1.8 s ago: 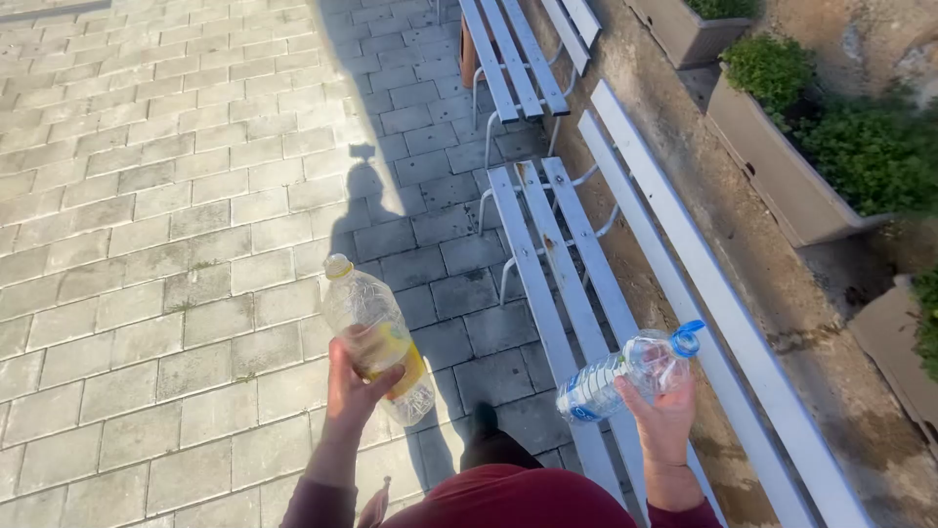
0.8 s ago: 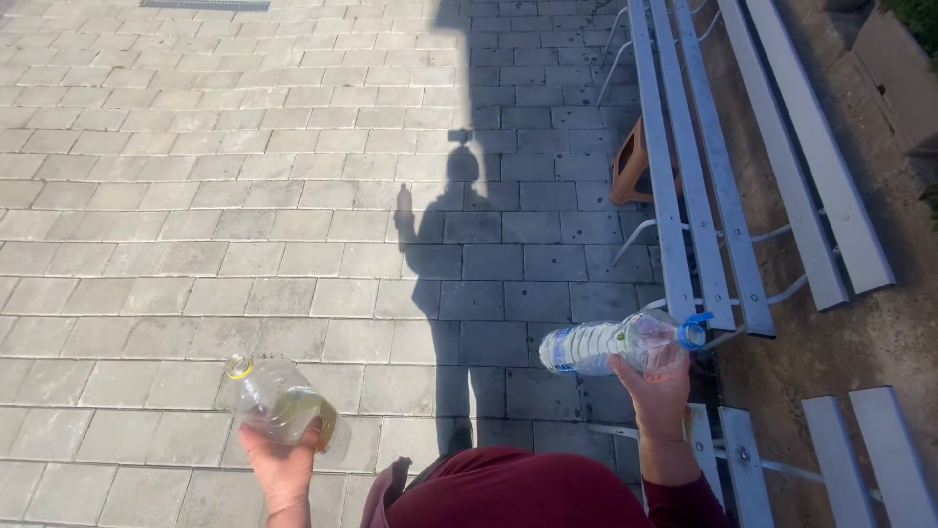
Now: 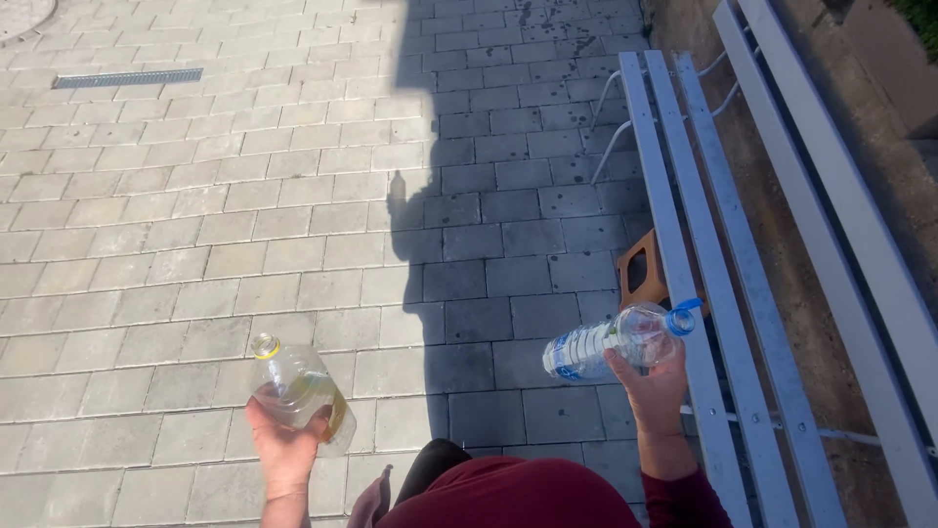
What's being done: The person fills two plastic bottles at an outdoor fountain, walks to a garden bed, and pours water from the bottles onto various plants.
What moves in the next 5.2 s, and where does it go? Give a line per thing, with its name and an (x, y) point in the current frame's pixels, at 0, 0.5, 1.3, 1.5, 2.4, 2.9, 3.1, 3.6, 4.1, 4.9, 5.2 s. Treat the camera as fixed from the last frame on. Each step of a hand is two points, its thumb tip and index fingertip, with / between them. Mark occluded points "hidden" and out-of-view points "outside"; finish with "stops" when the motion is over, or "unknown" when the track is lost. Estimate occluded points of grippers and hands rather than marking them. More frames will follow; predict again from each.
clear plastic bottle with yellow label: (300, 390) (368, 153) outside outside outside outside outside outside outside outside outside
clear plastic bottle with blue label and blue neck handle: (620, 343) (597, 124) outside outside outside outside outside outside outside stops
left hand: (328, 408)/(276, 391) (382, 160)/(346, 144) outside outside outside outside outside outside outside outside outside
right hand: (610, 355)/(654, 318) (589, 122)/(626, 107) outside outside outside outside outside outside outside outside outside

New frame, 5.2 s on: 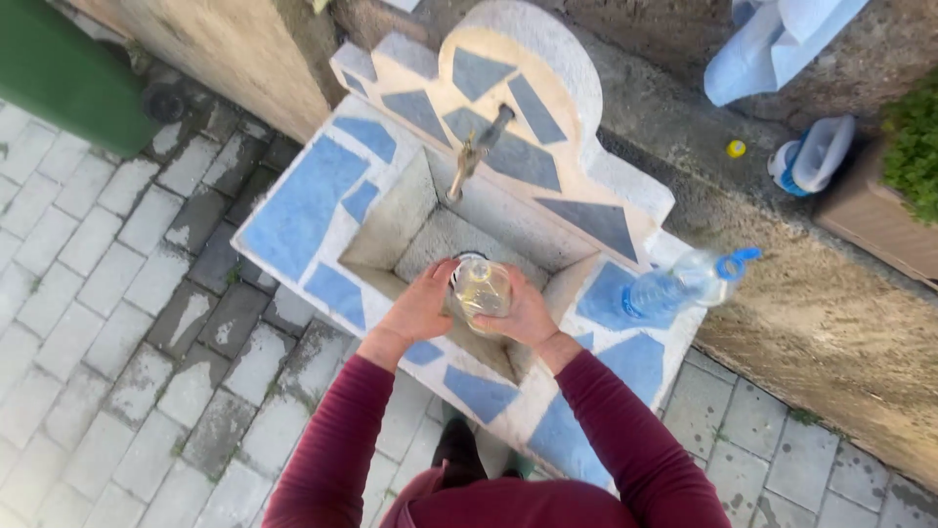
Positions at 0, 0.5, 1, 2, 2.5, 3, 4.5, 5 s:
clear plastic bottle with yellow label: (479, 290) (466, 251) stops
left hand: (449, 319)/(463, 260) (487, 176)/(483, 143) (502, 162)/(460, 162) (494, 147)/(466, 172) (485, 145)/(471, 173) (485, 146)/(470, 171) (485, 150)/(467, 157) (484, 154)/(468, 157)
right hand: (469, 321)/(493, 264) (450, 267)/(481, 234) stops

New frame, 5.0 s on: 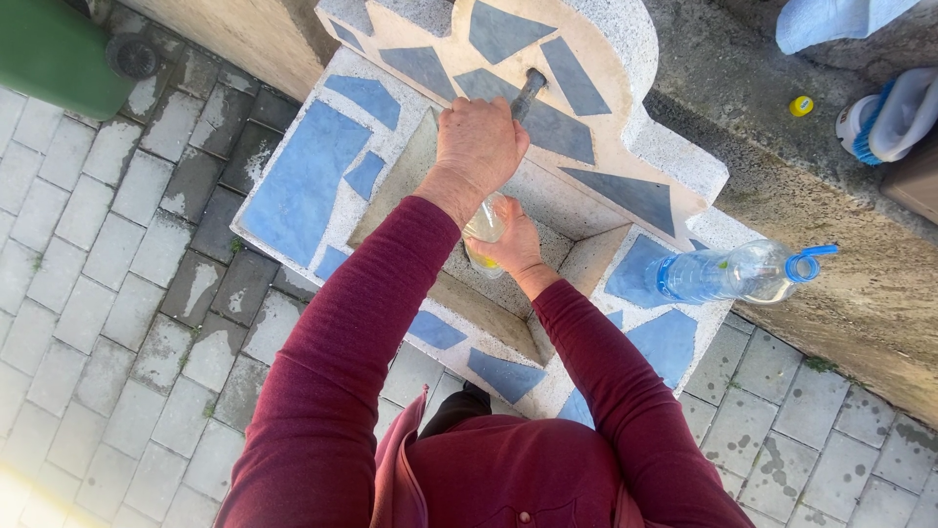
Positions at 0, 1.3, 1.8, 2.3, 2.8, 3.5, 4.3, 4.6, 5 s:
clear plastic bottle with yellow label: (485, 235) (486, 230) (487, 230) (486, 229) (486, 230) (486, 231) (554, 271) (646, 328) (696, 354)
clear plastic bottle with blue label and blue neck handle: (734, 273) (734, 273) (734, 273) (734, 273) (734, 273) (734, 273) (734, 273) (734, 273) (759, 275)
left hand: (513, 126)/(492, 128) (511, 127)/(494, 130) (513, 128)/(493, 126) (513, 129)/(495, 128) (513, 130)/(497, 127) (513, 131)/(498, 127) (518, 128)/(500, 129) (610, 224)/(603, 185) (763, 322)/(778, 224)
right hand: (472, 239)/(499, 201) (470, 241)/(499, 202) (470, 242)/(502, 201) (470, 244)/(500, 203) (470, 244)/(502, 205) (471, 244)/(504, 208) (537, 292)/(581, 251) (618, 349)/(675, 314) (662, 368)/(728, 351)

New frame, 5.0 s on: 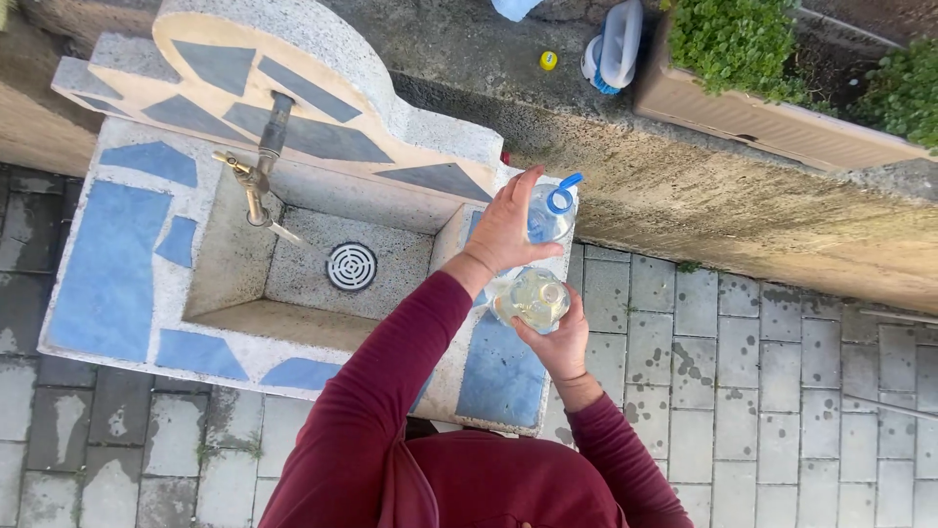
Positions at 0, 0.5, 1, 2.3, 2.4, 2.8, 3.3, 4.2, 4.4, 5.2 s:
clear plastic bottle with blue label and blue neck handle: (548, 213) (400, 249) (330, 268) stops
left hand: (562, 252)/(541, 165) (426, 271)/(375, 215) (339, 256)/(301, 243) (283, 147)/(274, 153) (292, 144)/(268, 148) (285, 135)/(254, 127) (290, 138)/(266, 138) (286, 140)/(266, 139) (287, 142)/(267, 138) (276, 145)/(263, 150)
right hand: (513, 322)/(559, 285) (518, 346)/(571, 290) (493, 380)/(497, 360) (302, 277)/(311, 229) (298, 278)/(311, 230) (294, 280)/(308, 235) (296, 280)/(314, 233) (297, 280)/(312, 234) (296, 279)/(313, 237) (318, 277)/(318, 238)

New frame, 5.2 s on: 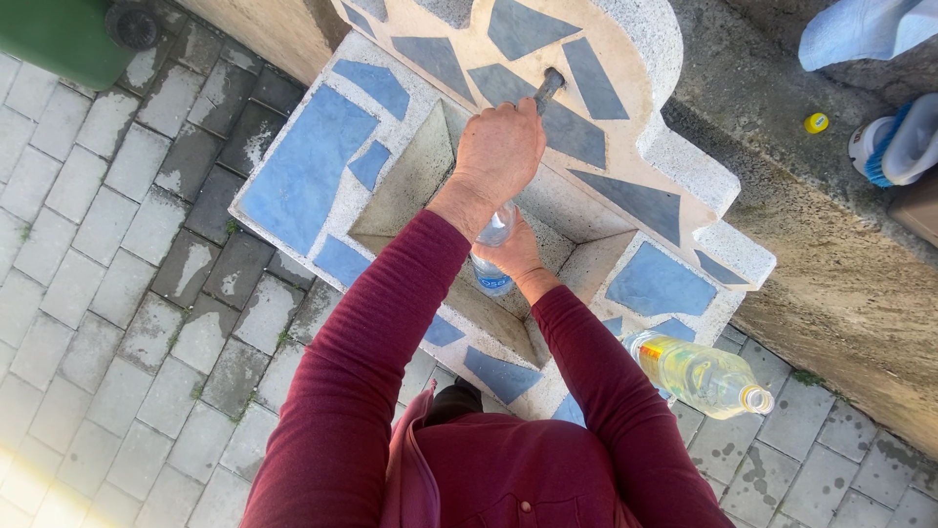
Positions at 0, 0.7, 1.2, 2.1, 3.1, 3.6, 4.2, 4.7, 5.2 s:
clear plastic bottle with yellow label: (699, 375) (699, 375) (699, 375) (699, 375) (699, 375) (699, 375) (699, 375) (684, 367) (795, 449)
clear plastic bottle with blue label and blue neck handle: (494, 248) (494, 247) (493, 247) (493, 245) (493, 245) (498, 251) (605, 424) outside outside
left hand: (536, 124)/(520, 123) (535, 128)/(521, 126) (535, 128)/(522, 125) (533, 129)/(525, 126) (534, 129)/(529, 125) (521, 148)/(565, 129) (621, 388)/(647, 308) (686, 391)/(673, 340) (781, 462)/(762, 404)
right hand: (485, 250)/(501, 214) (486, 250)/(502, 214) (486, 252)/(502, 217) (501, 245)/(509, 215) (485, 254)/(500, 217) (481, 265)/(504, 231) (567, 432)/(614, 405) outside outside

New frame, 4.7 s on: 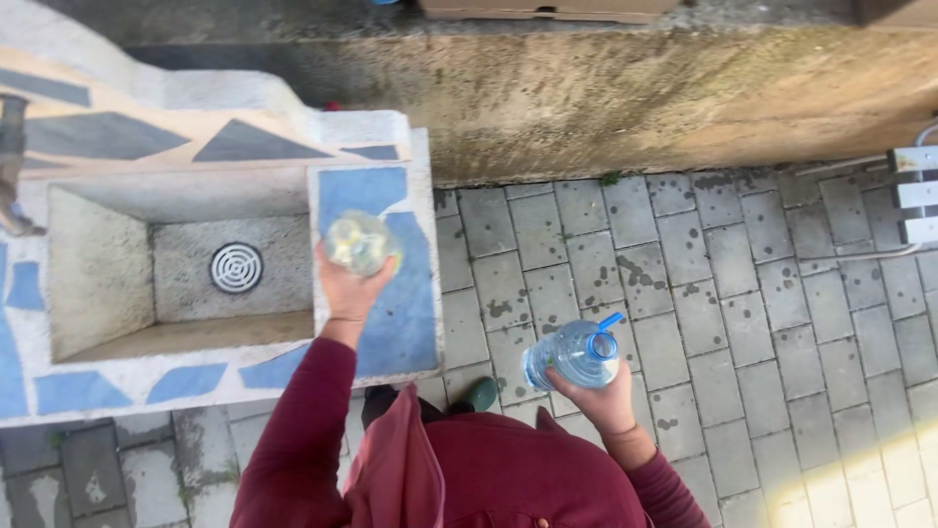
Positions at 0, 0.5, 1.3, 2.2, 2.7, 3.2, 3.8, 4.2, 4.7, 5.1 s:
clear plastic bottle with yellow label: (361, 245) (483, 239) outside outside outside outside outside outside outside outside
clear plastic bottle with blue label and blue neck handle: (572, 356) (781, 346) outside outside outside outside outside outside outside outside
left hand: (400, 261)/(341, 231) (494, 256)/(439, 226) outside/(914, 149) outside outside outside outside outside outside outside
right hand: (545, 373)/(573, 359) (758, 348)/(790, 334) outside outside outside outside outside outside outside outside

